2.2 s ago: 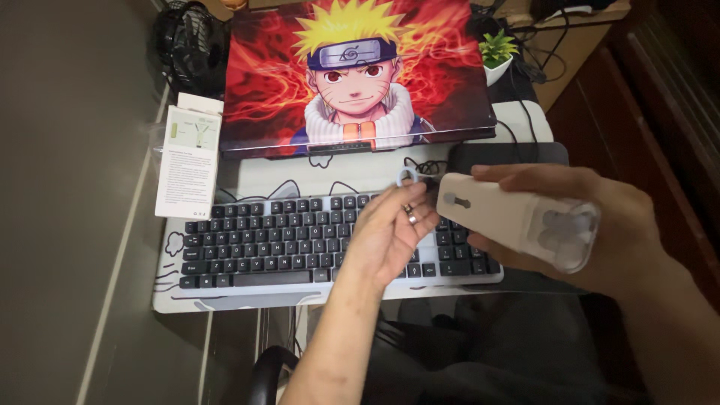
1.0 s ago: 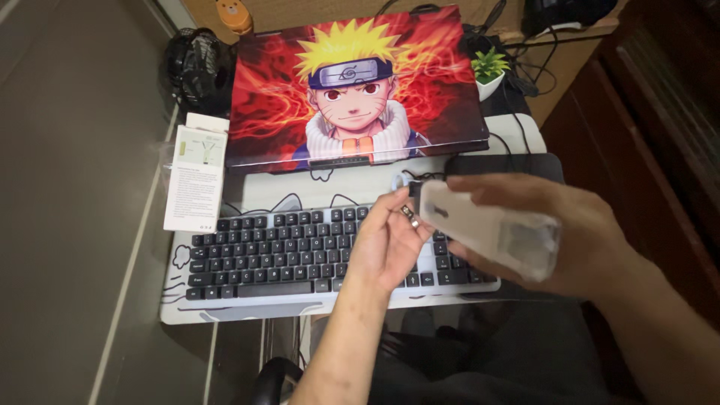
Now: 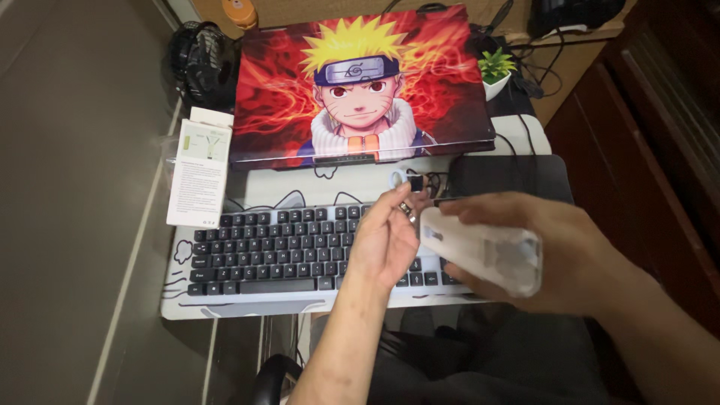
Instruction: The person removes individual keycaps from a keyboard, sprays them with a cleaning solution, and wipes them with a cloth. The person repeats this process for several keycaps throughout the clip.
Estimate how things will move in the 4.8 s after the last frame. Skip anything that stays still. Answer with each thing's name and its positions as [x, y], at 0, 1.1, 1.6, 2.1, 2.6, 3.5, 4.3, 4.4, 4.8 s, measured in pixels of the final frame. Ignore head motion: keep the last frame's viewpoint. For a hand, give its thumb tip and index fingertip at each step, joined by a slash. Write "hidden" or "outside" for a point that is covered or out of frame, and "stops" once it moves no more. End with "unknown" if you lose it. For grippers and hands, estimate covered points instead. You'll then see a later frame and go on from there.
white cleaning brush with clear cap: [479, 249] [484, 221] [489, 214] [492, 191] [503, 229] [497, 171] [521, 202] [525, 191] [529, 195]
pale ring keycap puller: [398, 179] [404, 184] [407, 187] [416, 187] [414, 186] [420, 191] [423, 192] stops
black keycap: [416, 182] [419, 186] [423, 187] [427, 188] [431, 189] [434, 194] [437, 196] stops
left hand: [399, 186]/[410, 184] [406, 192]/[416, 187] [411, 194]/[416, 193] [416, 195]/[428, 191] [415, 195]/[429, 190] [418, 200]/[435, 197] [421, 197]/[438, 200] [421, 197]/[434, 202] [427, 196]/[435, 203]
right hand: [459, 278]/[462, 210] [459, 250]/[470, 185] [462, 241]/[477, 177] [463, 217]/[487, 148] [469, 251]/[496, 178] [467, 204]/[493, 130] [493, 225]/[513, 162] [493, 212]/[513, 161] [499, 215]/[537, 161]

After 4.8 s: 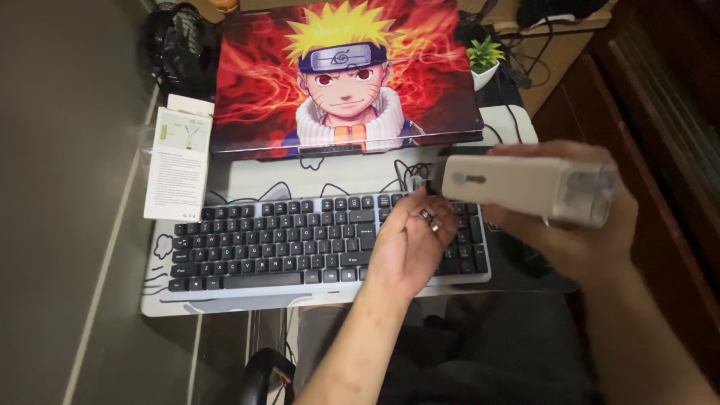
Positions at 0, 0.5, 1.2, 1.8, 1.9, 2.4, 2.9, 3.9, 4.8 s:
white cleaning brush with clear cap: [525, 187] [563, 257] [557, 186] [517, 226] [502, 208] [486, 191] [534, 161] [493, 142] [496, 141]
pale ring keycap puller: [417, 183] [445, 185] [437, 185] [410, 182] [409, 187] [397, 187] [389, 184] [411, 190] [426, 196]
black keycap: [433, 187] [463, 188] [454, 188] [428, 186] [426, 186] [418, 186] [409, 186] [435, 194] [443, 200]
left hand: [419, 187]/[428, 195] [446, 192]/[465, 191] [436, 192]/[443, 199] [410, 193]/[424, 187] [410, 194]/[423, 191] [402, 192]/[409, 196] [396, 193]/[404, 193] [428, 205]/[434, 197] [440, 217]/[425, 214]
right hand: [495, 208]/[534, 152] [517, 276]/[582, 225] [512, 203]/[549, 153] [482, 249]/[502, 195] [474, 241]/[498, 174] [461, 224]/[486, 155] [499, 204]/[516, 144] [476, 144]/[514, 144] [460, 199]/[455, 168]

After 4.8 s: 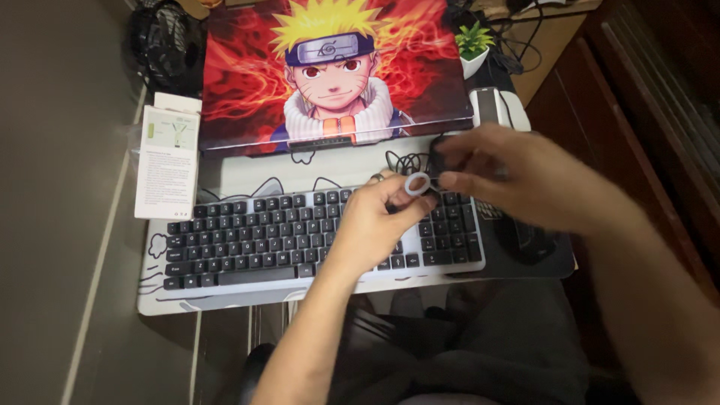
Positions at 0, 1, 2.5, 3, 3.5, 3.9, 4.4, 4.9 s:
pale ring keycap puller: [417, 183] [420, 185] [416, 189] [418, 191] [419, 190] [451, 168] [473, 187] hidden
black keycap: [434, 187] hidden hidden hidden hidden [414, 196] stops
left hand: [432, 204]/[417, 201] [422, 216]/[412, 195] [415, 208]/[407, 190] [416, 205]/[407, 186] [414, 202]/[405, 181] [414, 210]/[403, 187] [413, 208]/[404, 185] [413, 212]/[408, 190]
right hand: [450, 185]/[445, 154] [427, 186]/[431, 172] [425, 183]/[425, 178] [426, 186]/[426, 180] [428, 181]/[430, 175] [464, 147]/[445, 147] [432, 202]/[443, 193] [427, 215]/[425, 191]

